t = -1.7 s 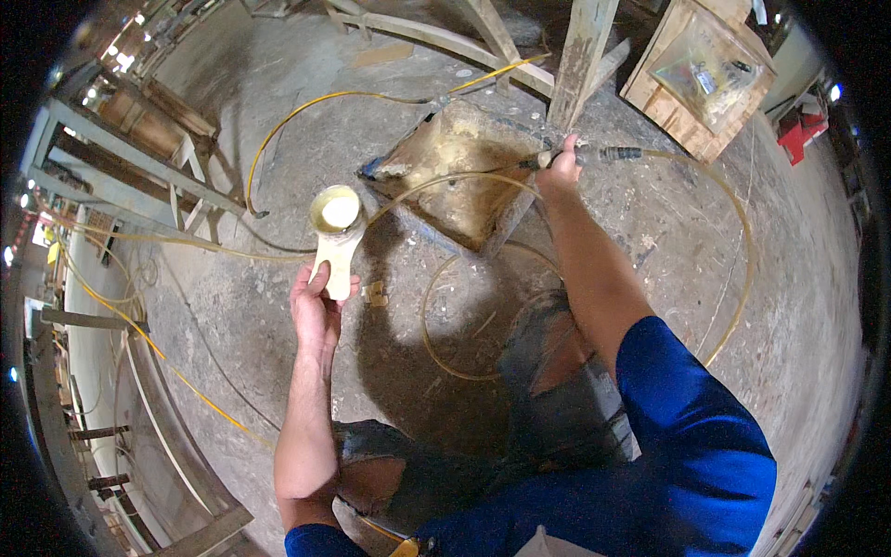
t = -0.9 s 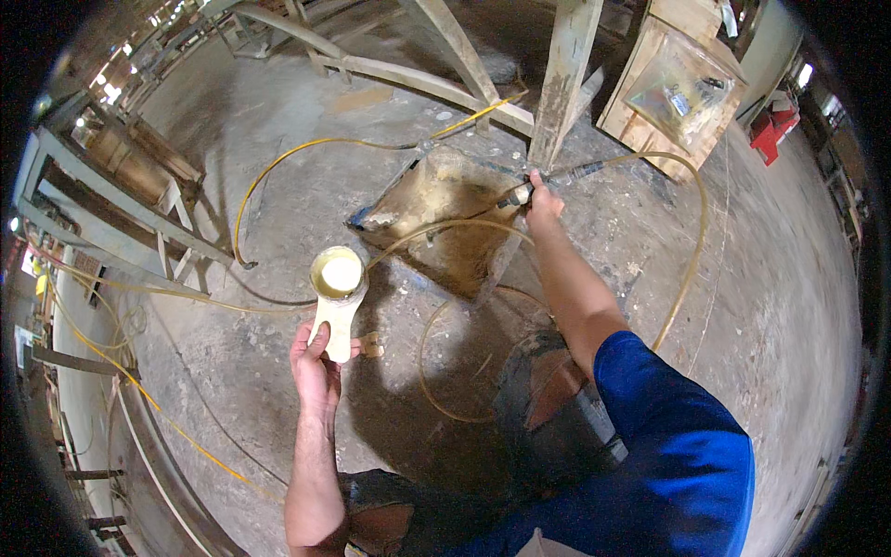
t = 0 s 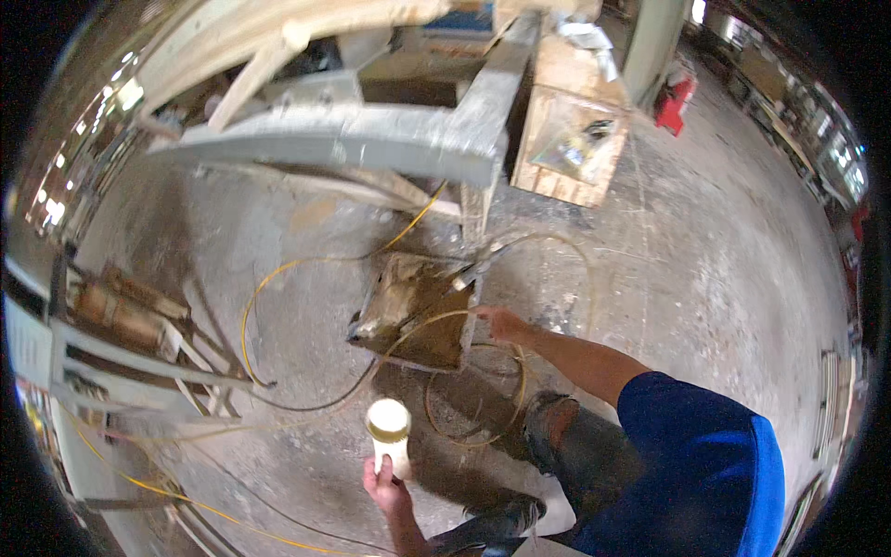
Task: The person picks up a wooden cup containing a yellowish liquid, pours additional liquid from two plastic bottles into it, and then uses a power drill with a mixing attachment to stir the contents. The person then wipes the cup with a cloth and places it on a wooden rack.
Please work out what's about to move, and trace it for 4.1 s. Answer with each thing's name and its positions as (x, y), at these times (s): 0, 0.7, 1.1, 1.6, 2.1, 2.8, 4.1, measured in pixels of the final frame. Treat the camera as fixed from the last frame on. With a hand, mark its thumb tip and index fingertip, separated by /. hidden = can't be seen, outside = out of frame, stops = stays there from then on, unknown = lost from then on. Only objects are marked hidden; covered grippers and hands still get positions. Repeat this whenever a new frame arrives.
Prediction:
cup with flat wooden handle: (388, 426) (651, 432) (667, 111) (549, 33) (519, 43) (529, 21) (529, 21)
large white cloth: (590, 42) (590, 42) (590, 42) (590, 42) (583, 22) (582, 32) (604, 4)
left hand: (384, 458)/(388, 455) (613, 542)/(577, 520) (684, 147)/(672, 152) (553, 42)/(550, 47) (518, 50)/(502, 55) (586, 43)/(569, 33) (591, 23)/(573, 20)
right hand: (487, 329)/(476, 313) (705, 324)/(696, 305) (726, 235)/(721, 232) (617, 55)/(609, 43) (586, 13)/(582, 15) (583, 30)/(575, 28) outside

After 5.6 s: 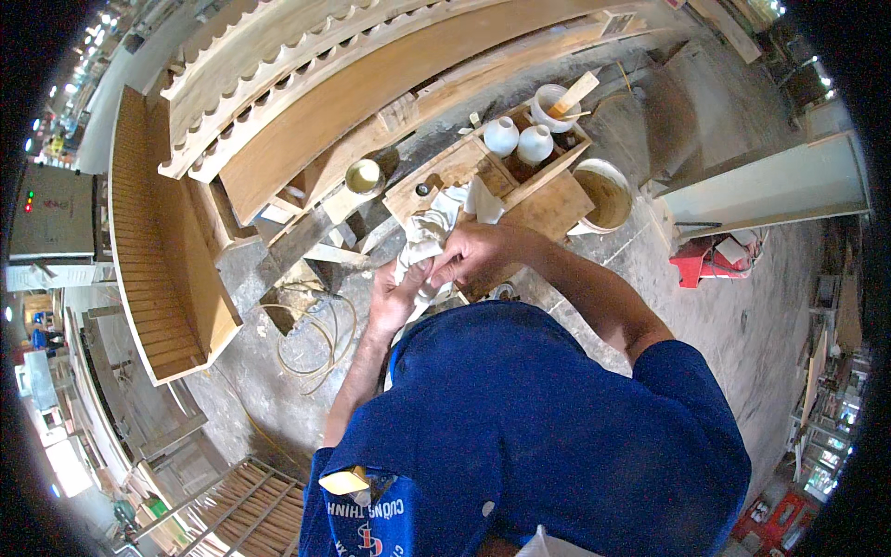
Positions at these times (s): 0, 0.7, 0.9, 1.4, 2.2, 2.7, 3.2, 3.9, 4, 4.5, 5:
cup with flat wooden handle: (361, 181) (361, 181) (361, 181) (361, 181) (361, 181) (358, 186) (362, 188) (352, 268) (356, 306) (384, 495) outside
small white rag: (422, 253) (429, 234) (433, 246) (410, 274) (336, 233) hidden hidden (369, 341) (385, 372) (441, 500) outside
thin wooden stick: (576, 114) (576, 114) (576, 114) (576, 114) (576, 114) (576, 114) (568, 110) (590, 104) (600, 107) (605, 109) (338, 491)
left hand: (421, 262)/(431, 263) (448, 252)/(432, 247) (433, 281)/(426, 264) (370, 227)/(419, 225) (342, 227)/(331, 219) (355, 223)/(328, 205) (356, 230)/(341, 223) (346, 321)/(342, 315) (357, 357)/(353, 350) (412, 504)/(403, 498) outside
right hand: (438, 287)/(438, 282) (441, 204)/(430, 173) (452, 187)/(420, 201) (423, 264)/(402, 269) (598, 171)/(603, 153) (587, 129)/(597, 127) (581, 110)/(580, 111) (612, 106)/(612, 107) (619, 107)/(618, 107) (616, 101)/(611, 102) (351, 453)/(344, 453)

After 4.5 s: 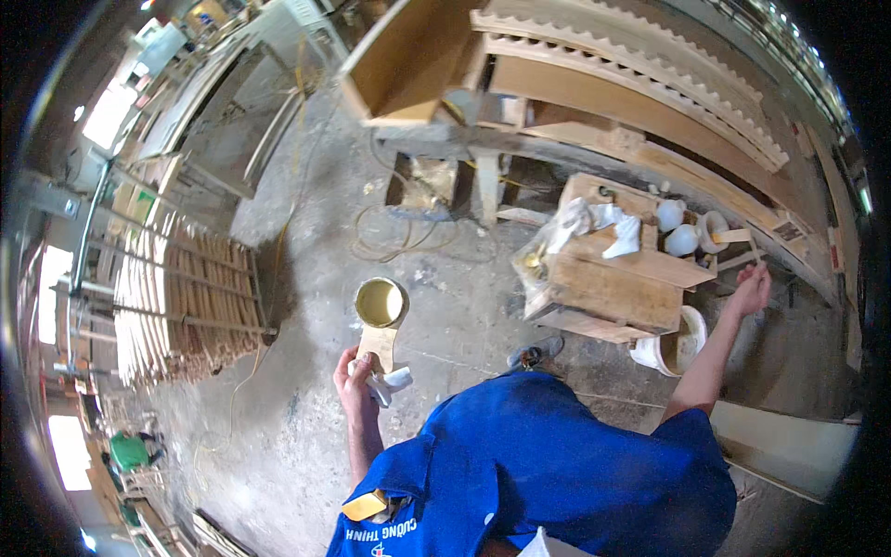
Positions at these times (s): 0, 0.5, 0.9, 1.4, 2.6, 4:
cup with flat wooden handle: (379, 311) (254, 479) (230, 519) (228, 553) outside outside
small white rag: (391, 382) (318, 491) (277, 524) hidden (256, 555) outside
thin wooden stick: (753, 246) (333, 284) (240, 391) (183, 475) outside outside
left hand: (371, 356)/(369, 346) (296, 482)/(294, 476) (266, 530)/(266, 529) (240, 550)/(243, 552) outside outside
right hand: (760, 261)/(756, 261) (383, 273)/(377, 268) (254, 372)/(252, 371) (187, 467)/(188, 468) outside unknown

